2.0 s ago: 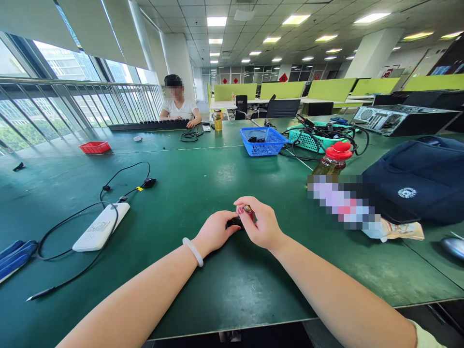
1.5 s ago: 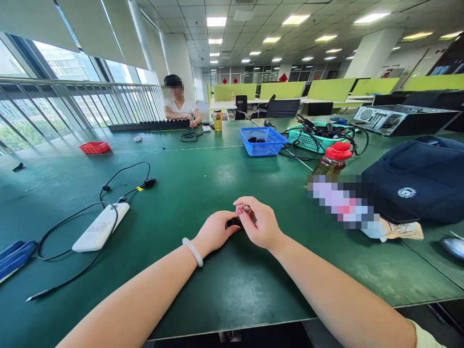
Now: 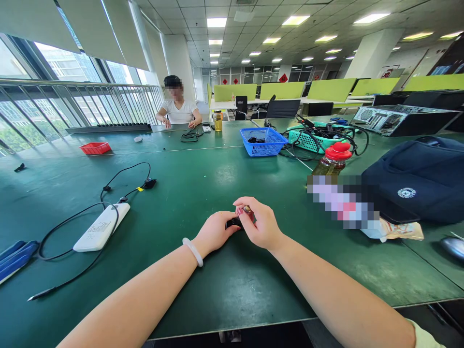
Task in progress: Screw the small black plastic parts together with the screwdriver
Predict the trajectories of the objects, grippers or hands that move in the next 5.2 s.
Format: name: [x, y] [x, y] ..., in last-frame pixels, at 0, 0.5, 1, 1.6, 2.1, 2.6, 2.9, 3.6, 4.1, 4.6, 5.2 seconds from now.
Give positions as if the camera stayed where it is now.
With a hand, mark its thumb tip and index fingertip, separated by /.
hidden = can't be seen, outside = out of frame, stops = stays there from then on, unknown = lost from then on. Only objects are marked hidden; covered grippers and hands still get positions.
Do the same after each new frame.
small black plastic part: [234, 223] [234, 223] [230, 220] stops
small screwdriver: [245, 211] [245, 211] [245, 206] [243, 208] [243, 208] [242, 209] [242, 209] [242, 210] [240, 216] [241, 224] [246, 210]
left hand: [239, 226]/[244, 223] [239, 228]/[244, 223] [234, 225]/[237, 217] stops
right hand: [241, 210]/[234, 207] [241, 211]/[234, 207] [243, 204]/[239, 200] [238, 207]/[233, 206] [238, 208]/[236, 213] [238, 208]/[235, 213] [238, 209]/[235, 214] [237, 210]/[234, 214] [233, 218]/[231, 220] [230, 222]/[231, 231] [238, 202]/[239, 216]

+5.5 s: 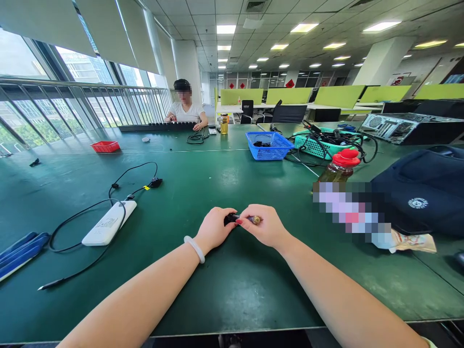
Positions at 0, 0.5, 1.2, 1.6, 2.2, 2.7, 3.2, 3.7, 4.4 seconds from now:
small screwdriver: [249, 218] [245, 211] [248, 208] [246, 208] [245, 206] [245, 205] [246, 204] [243, 209] [241, 213]
right hand: [236, 218]/[241, 226] [241, 212]/[237, 214] [245, 206]/[242, 209] [242, 209]/[241, 208] [245, 207]/[240, 192] [247, 202]/[243, 195] [248, 201]/[246, 197] [248, 208]/[241, 204] [246, 214]/[235, 211]

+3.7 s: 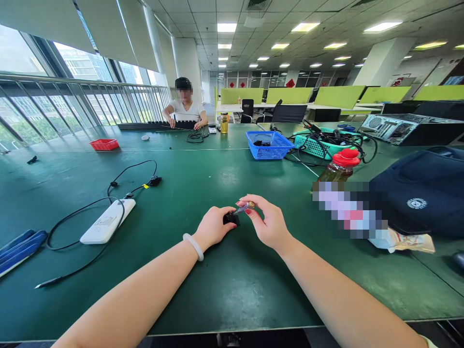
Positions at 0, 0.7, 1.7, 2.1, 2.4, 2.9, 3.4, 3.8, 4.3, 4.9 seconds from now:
small screwdriver: [243, 208] [241, 212] [226, 237] [231, 225] [245, 208] [239, 237] [233, 240] [250, 214] [250, 211] [252, 209]
right hand: [248, 207]/[240, 202] [245, 213]/[235, 210] [227, 240]/[217, 243] [232, 228]/[224, 228] [246, 209]/[243, 211] [225, 242]/[240, 244] [218, 249]/[230, 249] [245, 203]/[246, 218] [245, 199]/[242, 215] [252, 191]/[250, 215]

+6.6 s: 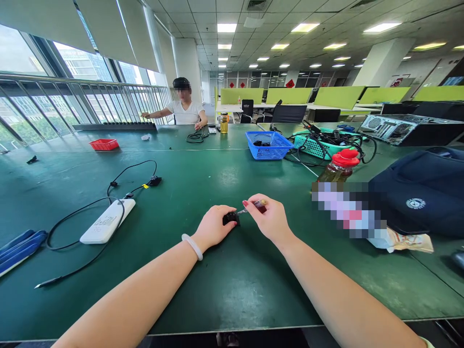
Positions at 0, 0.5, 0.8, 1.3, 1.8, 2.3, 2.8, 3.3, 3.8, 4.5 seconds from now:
small screwdriver: [251, 207] [249, 211] [249, 213] [242, 242] [254, 220] [253, 217] [240, 237] [248, 224] [246, 229] [254, 212]
right hand: [243, 201]/[248, 211] [244, 203]/[247, 214] [240, 209]/[245, 219] [228, 239]/[242, 245] [247, 209]/[255, 226] [247, 207]/[255, 224] [228, 230]/[239, 239] [235, 220]/[246, 231] [232, 231]/[246, 236] [250, 199]/[247, 217]

